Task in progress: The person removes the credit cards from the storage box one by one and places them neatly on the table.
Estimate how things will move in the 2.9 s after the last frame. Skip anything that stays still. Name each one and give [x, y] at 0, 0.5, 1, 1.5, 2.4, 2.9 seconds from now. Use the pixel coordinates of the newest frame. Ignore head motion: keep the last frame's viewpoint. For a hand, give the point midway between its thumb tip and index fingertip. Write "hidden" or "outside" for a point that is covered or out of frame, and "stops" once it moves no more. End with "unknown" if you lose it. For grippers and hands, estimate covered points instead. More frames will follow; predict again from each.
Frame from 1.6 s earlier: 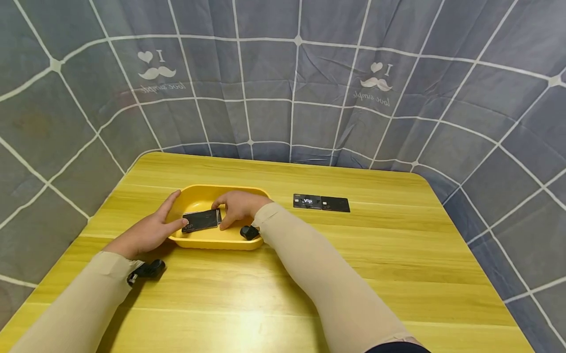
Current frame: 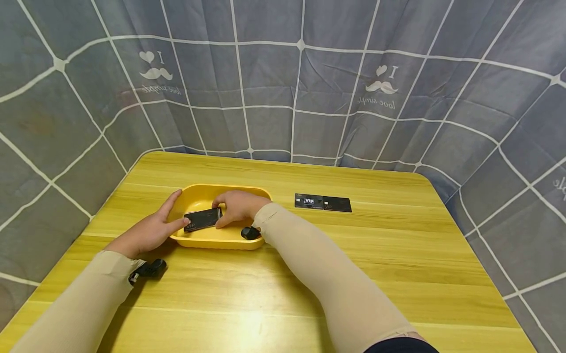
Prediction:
black credit card: [202, 220] [202, 218] [202, 216] [208, 210] [253, 189] [308, 179]
right hand: [210, 218] [210, 213] [211, 209] [217, 202] [263, 183] [317, 175]

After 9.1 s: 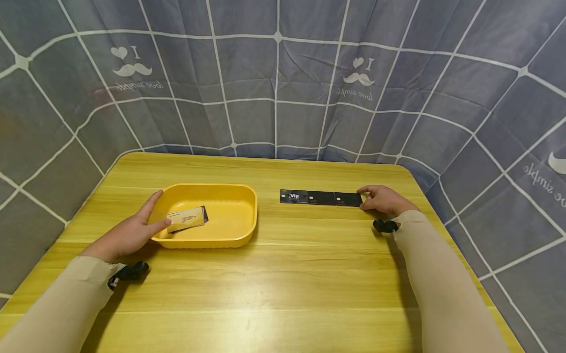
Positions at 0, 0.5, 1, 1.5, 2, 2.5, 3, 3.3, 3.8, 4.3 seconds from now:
right hand: [356, 201] [356, 201] [350, 187] [292, 175] [223, 190] [189, 196] [179, 205] [180, 212] [188, 222] [192, 220]

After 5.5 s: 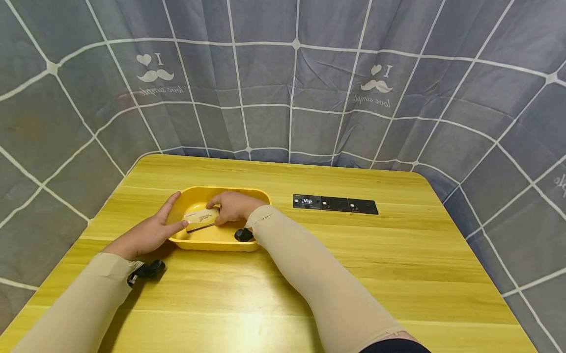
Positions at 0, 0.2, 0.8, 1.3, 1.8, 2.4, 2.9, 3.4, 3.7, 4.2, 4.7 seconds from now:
gold credit card: [201, 219] [201, 219] [201, 216] [201, 215] [200, 213] [198, 209] [210, 194] [261, 183] [288, 192] [305, 211] [307, 216]
right hand: [207, 217] [207, 216] [208, 214] [207, 212] [206, 210] [204, 207] [216, 193] [267, 182] [293, 191] [310, 210] [312, 218]

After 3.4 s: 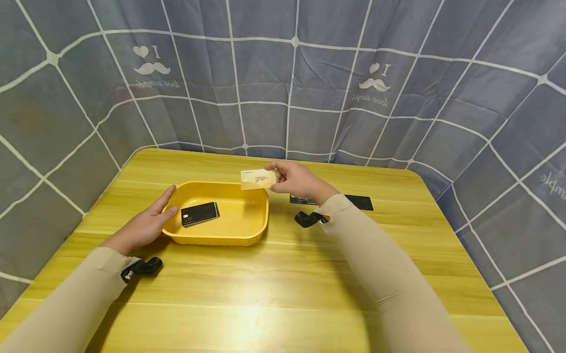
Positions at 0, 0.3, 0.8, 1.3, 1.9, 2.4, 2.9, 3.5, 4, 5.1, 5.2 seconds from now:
gold credit card: [258, 179] [285, 189] [302, 208] [303, 214] [309, 221] [309, 225] [308, 225] [309, 223] stops
right hand: [264, 178] [290, 189] [306, 208] [309, 216] [314, 223] [313, 226] [313, 225] [313, 224] [315, 220] [291, 196] [284, 196]

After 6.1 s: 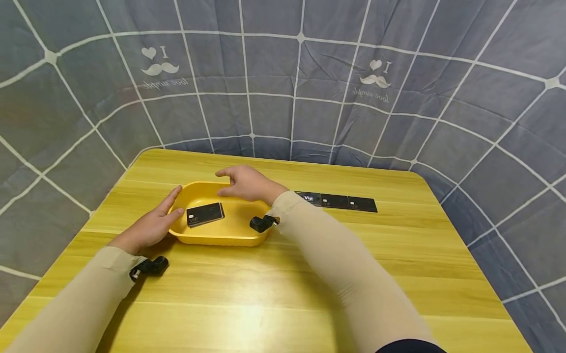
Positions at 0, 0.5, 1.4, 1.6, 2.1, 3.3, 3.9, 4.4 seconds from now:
black credit card: [204, 214] [204, 214] [202, 215] [203, 215] [204, 213] [203, 211] [203, 202] [203, 199]
right hand: [212, 185] [197, 195] [204, 215] [205, 214] [207, 212] [207, 210] [205, 200] [206, 199]

